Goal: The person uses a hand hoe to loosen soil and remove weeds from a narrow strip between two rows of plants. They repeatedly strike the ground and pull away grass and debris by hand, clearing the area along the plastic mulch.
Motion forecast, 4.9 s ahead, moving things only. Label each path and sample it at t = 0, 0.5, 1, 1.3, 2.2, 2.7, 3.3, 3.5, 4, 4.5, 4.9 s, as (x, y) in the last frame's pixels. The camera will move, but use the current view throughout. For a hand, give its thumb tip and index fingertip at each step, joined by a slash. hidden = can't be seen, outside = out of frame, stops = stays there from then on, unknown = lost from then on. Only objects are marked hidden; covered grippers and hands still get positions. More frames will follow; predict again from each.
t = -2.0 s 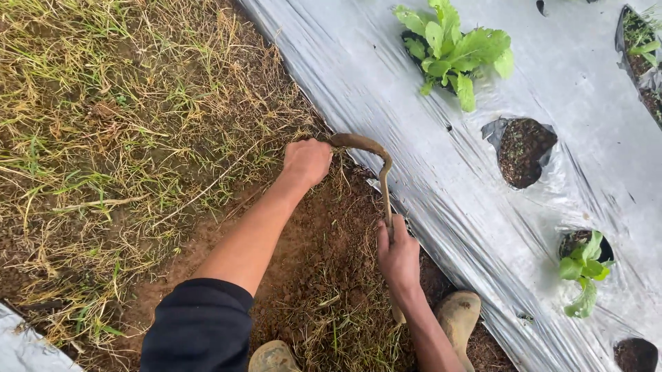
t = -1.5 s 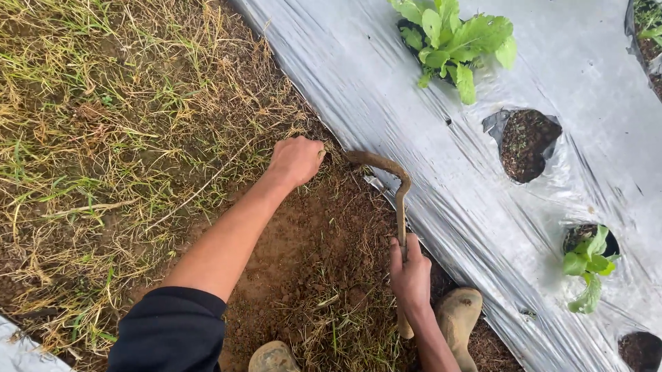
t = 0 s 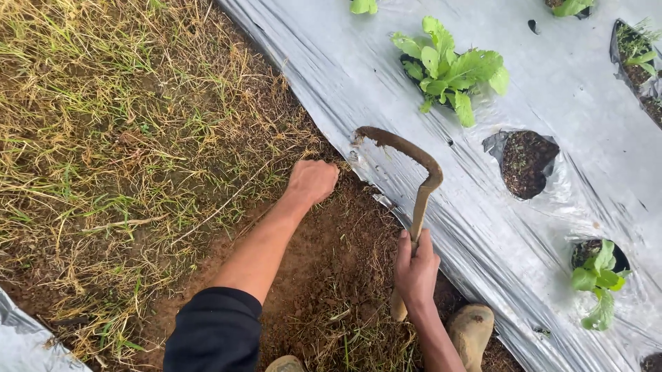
curved hand hoe with wooden handle: (421, 202) (415, 209) (390, 199) (391, 199) (376, 199) (388, 210) (386, 209) (392, 229) (366, 251) (368, 219) (364, 192)
left hand: (324, 181)/(326, 185) (326, 180)/(325, 188) (300, 178)/(295, 185) (316, 170)/(311, 142) (309, 155)/(301, 154) (322, 169)/(311, 156) (294, 171)/(292, 157) (293, 170)/(289, 155) (298, 168)/(282, 146) (287, 179)/(293, 163) (285, 180)/(296, 168)
right hand: (406, 232)/(404, 247) (399, 239)/(399, 251) (381, 230)/(379, 242) (381, 232)/(380, 244) (371, 233)/(372, 244) (384, 246)/(379, 254) (374, 245)/(373, 255) (380, 262)/(381, 274) (359, 286)/(355, 293) (363, 247)/(353, 256) (359, 221)/(352, 230)

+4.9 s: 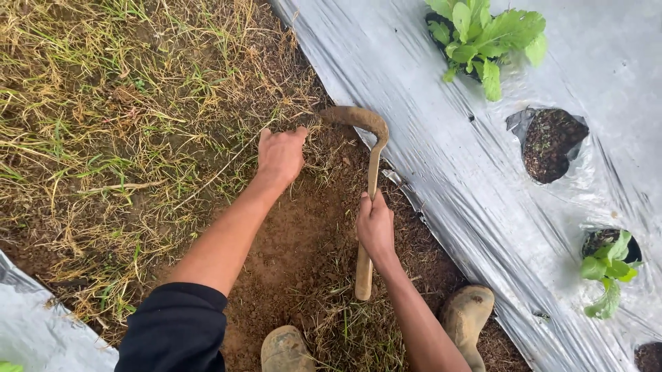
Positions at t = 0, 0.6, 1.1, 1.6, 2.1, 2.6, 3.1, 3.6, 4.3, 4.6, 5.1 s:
curved hand hoe with wooden handle: (373, 167) (393, 167) (381, 198) (388, 200) (405, 205) (372, 176) (360, 171) (355, 176) (351, 191) (345, 193) (343, 192)
long thin pale twig: (222, 169) (222, 169) (222, 169) (222, 169) (222, 169) (222, 169) (222, 169) (235, 205) (248, 243) (248, 242) (258, 241)
clump of grass weeds: hidden hidden hidden hidden hidden (297, 144) (297, 144) (283, 165) (283, 173) stops
left hand: (290, 150)/(302, 138) (294, 155)/(305, 153) (291, 147)/(282, 155) (322, 159)/(298, 131) (334, 164)/(337, 161) (309, 172)/(302, 173) (300, 171)/(275, 139) (264, 167)/(265, 158) (267, 161)/(264, 162) (264, 158)/(267, 168) (270, 166)/(274, 178)
right hand: (366, 197)/(359, 207) (380, 198)/(371, 200) (375, 226)/(365, 236) (379, 227)/(370, 237) (390, 235)/(378, 241) (365, 201)/(355, 214) (355, 194)/(345, 207) (348, 200)/(338, 209) (346, 214)/(337, 226) (341, 217)/(332, 230) (338, 215)/(330, 228)

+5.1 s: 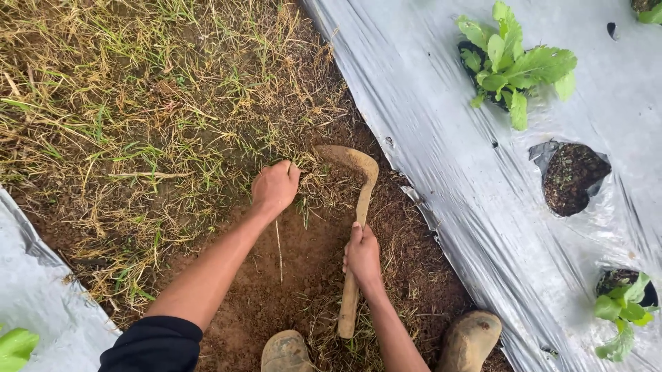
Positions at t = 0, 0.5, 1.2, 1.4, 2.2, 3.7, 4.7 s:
curved hand hoe with wooden handle: (363, 204) (354, 180) (354, 190) (349, 191) (382, 217) (410, 199) (401, 233)
long thin pale twig: (278, 242) (279, 243) (278, 241) (278, 241) (271, 254) (312, 266) (312, 266)
clump of grass weeds: (310, 178) (311, 179) (311, 177) (310, 177) (310, 210) (343, 189) (335, 202)
left hand: (294, 170)/(295, 183) (294, 172)/(297, 185) (292, 176)/(293, 188) (291, 173)/(294, 188) (291, 193)/(289, 178) (347, 182)/(345, 186) (330, 192)/(332, 195)
right hand: (356, 226)/(346, 237) (350, 202)/(342, 213) (352, 212)/(345, 226) (350, 215)/(342, 229) (388, 243)/(387, 256) (404, 223)/(404, 237) (399, 260)/(392, 271)

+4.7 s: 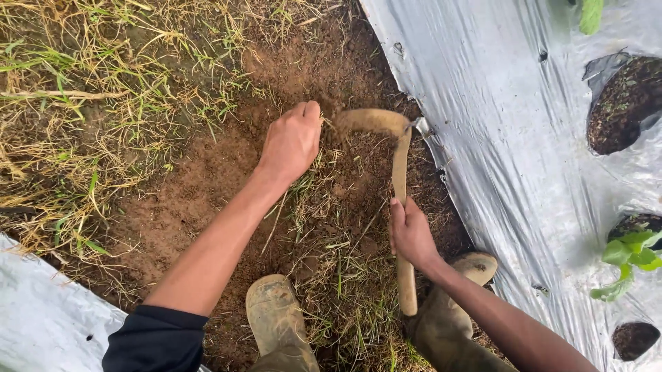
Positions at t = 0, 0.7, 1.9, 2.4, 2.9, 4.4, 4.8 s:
curved hand hoe with wooden handle: (399, 173) (405, 183) (415, 219) (441, 156) (382, 138) (361, 119) (345, 128)
clump of grass weeds: (318, 139) (323, 165) (353, 188) (292, 243) stops
left hand: (314, 122)/(317, 126) (330, 173)/(320, 134) (344, 169)/(349, 171) (354, 188)/(352, 161) (282, 119)/(277, 94) (219, 115)/(211, 107) (216, 115)/(209, 108)
right hand: (396, 204)/(387, 216) (404, 213)/(397, 228) (409, 245)/(401, 259) (426, 187)/(416, 198) (375, 167)/(368, 179) (352, 149)/(342, 158) (336, 158)/(327, 167)

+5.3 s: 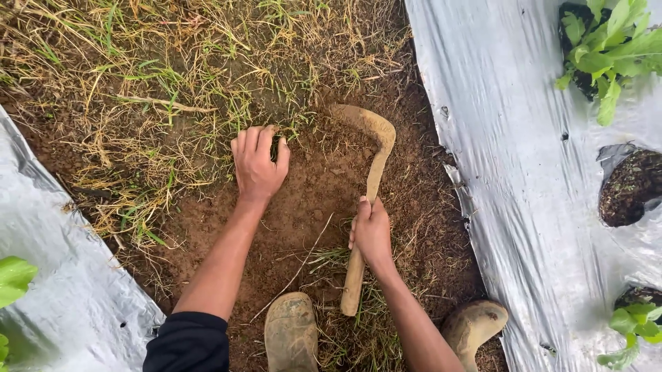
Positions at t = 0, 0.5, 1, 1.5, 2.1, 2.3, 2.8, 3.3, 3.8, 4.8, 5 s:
curved hand hoe with wooden handle: (375, 177) (363, 160) (346, 153) (356, 163) (365, 151) (371, 169) (347, 156) (344, 175) (335, 201) (367, 182) (374, 166)
left hand: (280, 139)/(277, 131) (277, 140)/(274, 133) (268, 137)/(263, 128) (258, 138)/(255, 128) (252, 139)/(252, 131) (250, 140)/(251, 131) (252, 140)/(253, 133) (240, 139)/(242, 133) (236, 133)/(246, 127) (242, 138)/(232, 129) (241, 138)/(232, 129)
right hand: (365, 201)/(356, 210) (355, 185)/(347, 195) (342, 178)/(335, 188) (356, 190)/(349, 202) (365, 176)/(363, 180) (373, 194)/(372, 197) (346, 183)/(342, 186) (344, 201)/(340, 208) (344, 226)/(341, 225) (366, 208)/(361, 219) (371, 192)/(364, 204)

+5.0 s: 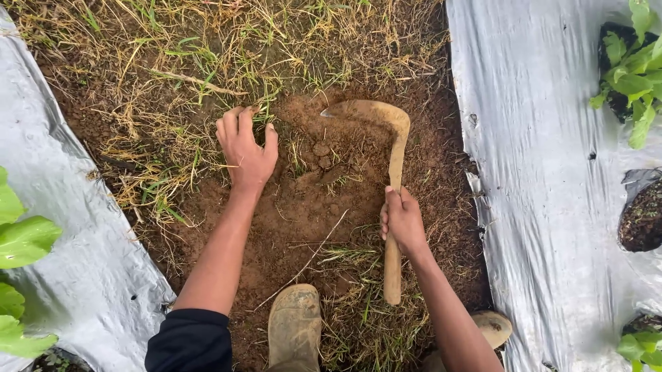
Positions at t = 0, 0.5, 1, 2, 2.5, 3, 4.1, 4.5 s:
curved hand hoe with wooden handle: (396, 165) (396, 176) (364, 157) (377, 180) (366, 183) (350, 154) (354, 145) (361, 141)
left hand: (267, 124)/(260, 113) (266, 123)/(259, 113) (255, 122)/(253, 120) (257, 130)/(250, 132) (249, 128)/(253, 139) (249, 131)/(252, 143) (250, 133)/(251, 144) (245, 134)/(246, 146)
right hand: (391, 191)/(382, 202) (394, 201)/(388, 214) (363, 179)/(356, 192) (377, 203)/(372, 218) (367, 208)/(362, 223) (343, 180)/(334, 191) (347, 173)/(338, 184) (352, 169)/(343, 181)

